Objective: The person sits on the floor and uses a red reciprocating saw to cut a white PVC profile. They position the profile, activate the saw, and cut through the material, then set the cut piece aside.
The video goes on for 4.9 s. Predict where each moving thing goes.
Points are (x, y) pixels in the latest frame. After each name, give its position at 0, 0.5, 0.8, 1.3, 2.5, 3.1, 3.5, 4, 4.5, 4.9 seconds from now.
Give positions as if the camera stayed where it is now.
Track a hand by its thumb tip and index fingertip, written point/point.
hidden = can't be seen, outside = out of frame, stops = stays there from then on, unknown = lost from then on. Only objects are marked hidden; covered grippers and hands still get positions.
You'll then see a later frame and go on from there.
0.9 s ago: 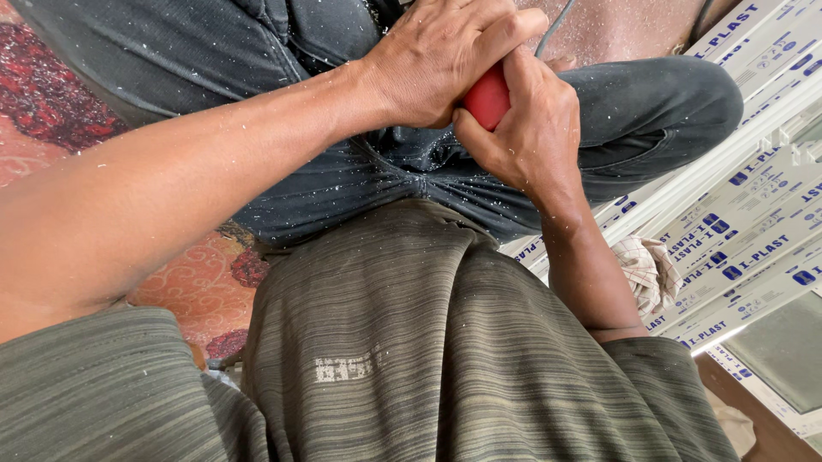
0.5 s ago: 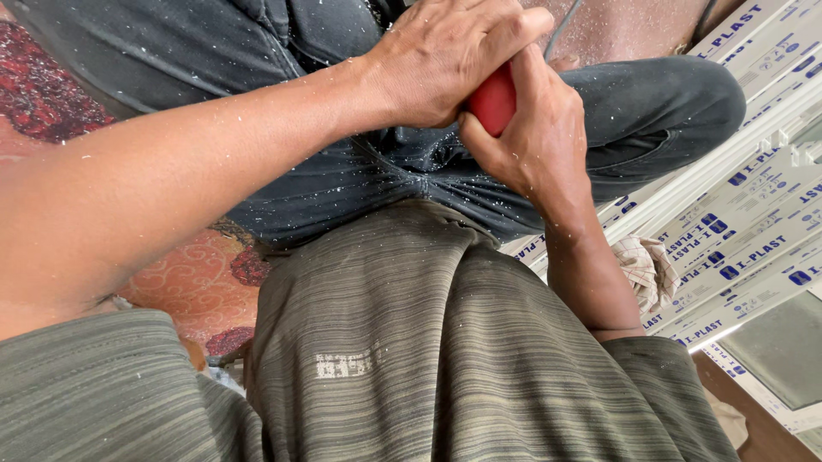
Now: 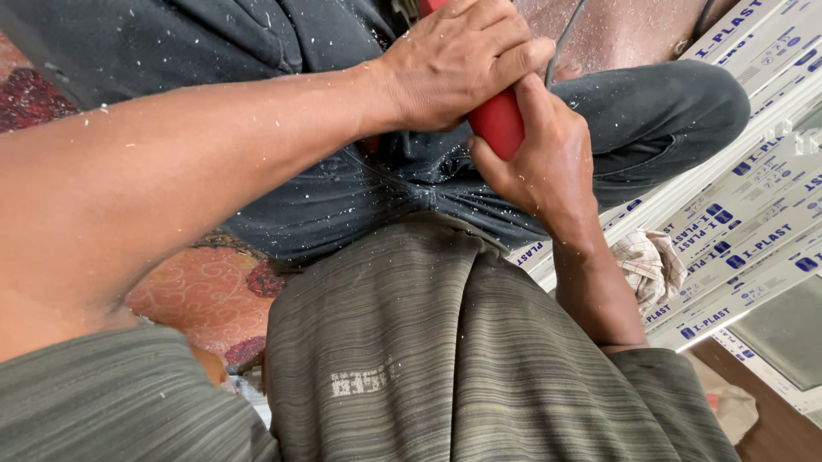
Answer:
red corded power cutting tool: (467, 67) (482, 67) (487, 62) (463, 64) (482, 84) (485, 79) (467, 65) (509, 43) (553, 45) (556, 38)
left hand: (498, 78)/(540, 46) (497, 86)/(545, 58) (495, 85)/(550, 57) (474, 101)/(522, 70) (481, 109)/(529, 88) (496, 104)/(527, 90) (490, 109)/(524, 88) (519, 87)/(569, 62) (535, 100)/(625, 91) (559, 112)/(593, 109)
right hand: (473, 138)/(508, 74) (486, 129)/(518, 72) (491, 127)/(525, 67) (472, 141)/(503, 90) (534, 192)/(550, 128) (515, 212)/(543, 108) (487, 176)/(535, 103) (542, 161)/(595, 76) (555, 170)/(623, 112) (535, 136)/(537, 86)

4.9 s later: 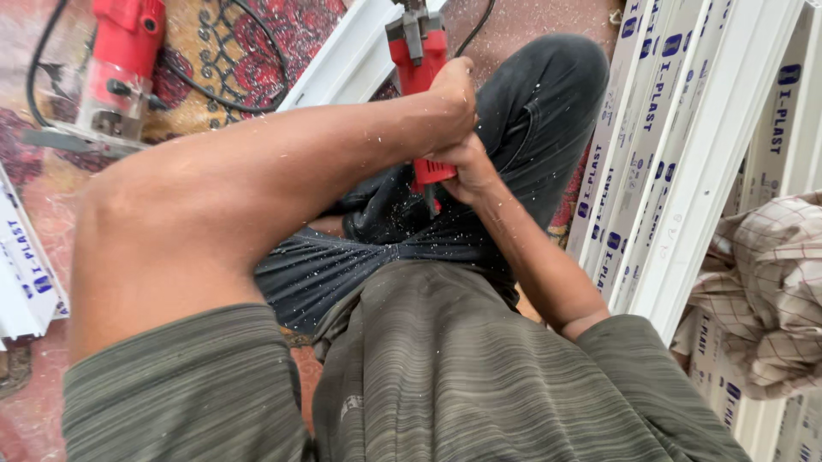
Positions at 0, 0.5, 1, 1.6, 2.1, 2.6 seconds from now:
red corded power cutting tool: (421, 85) (490, 8) (477, 3) (510, 26) (520, 32) (520, 32)
left hand: (448, 126)/(480, 106) (480, 11)/outside (480, 31)/outside (500, 50)/(488, 19) (150, 132)/(136, 124) unknown
right hand: (432, 154)/(423, 121) (460, 67)/(444, 41) (419, 81)/(456, 49) (417, 98)/(420, 52) (421, 107)/(419, 71) (391, 140)/(386, 115)

